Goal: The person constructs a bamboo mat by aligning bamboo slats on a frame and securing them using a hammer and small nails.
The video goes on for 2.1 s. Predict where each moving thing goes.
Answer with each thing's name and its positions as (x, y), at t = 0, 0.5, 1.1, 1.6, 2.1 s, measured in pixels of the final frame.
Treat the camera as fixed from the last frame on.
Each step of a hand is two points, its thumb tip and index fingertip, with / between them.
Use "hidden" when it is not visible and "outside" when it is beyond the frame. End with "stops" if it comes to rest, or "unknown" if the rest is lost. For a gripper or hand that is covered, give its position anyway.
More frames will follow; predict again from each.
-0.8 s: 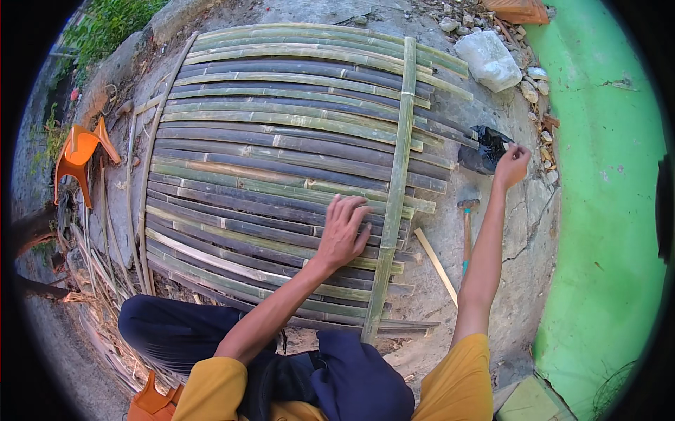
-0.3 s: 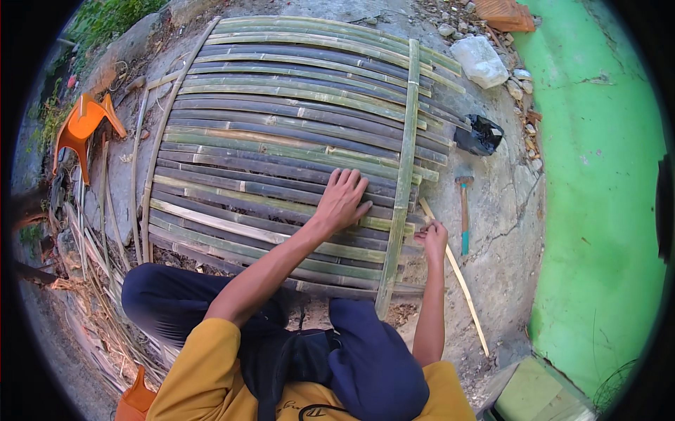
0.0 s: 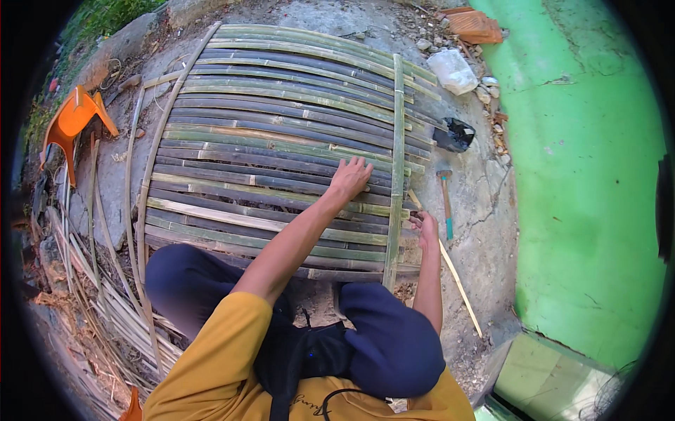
left hand: (366, 186)/(368, 167) (359, 191)/(359, 185) (403, 222)/(401, 188) (405, 226)/(399, 184) (400, 212)/(398, 194)
right hand: (422, 210)/(416, 208) (419, 226)/(413, 227) (433, 230)/(436, 221) (406, 204)/(406, 199) (404, 204)/(405, 202)

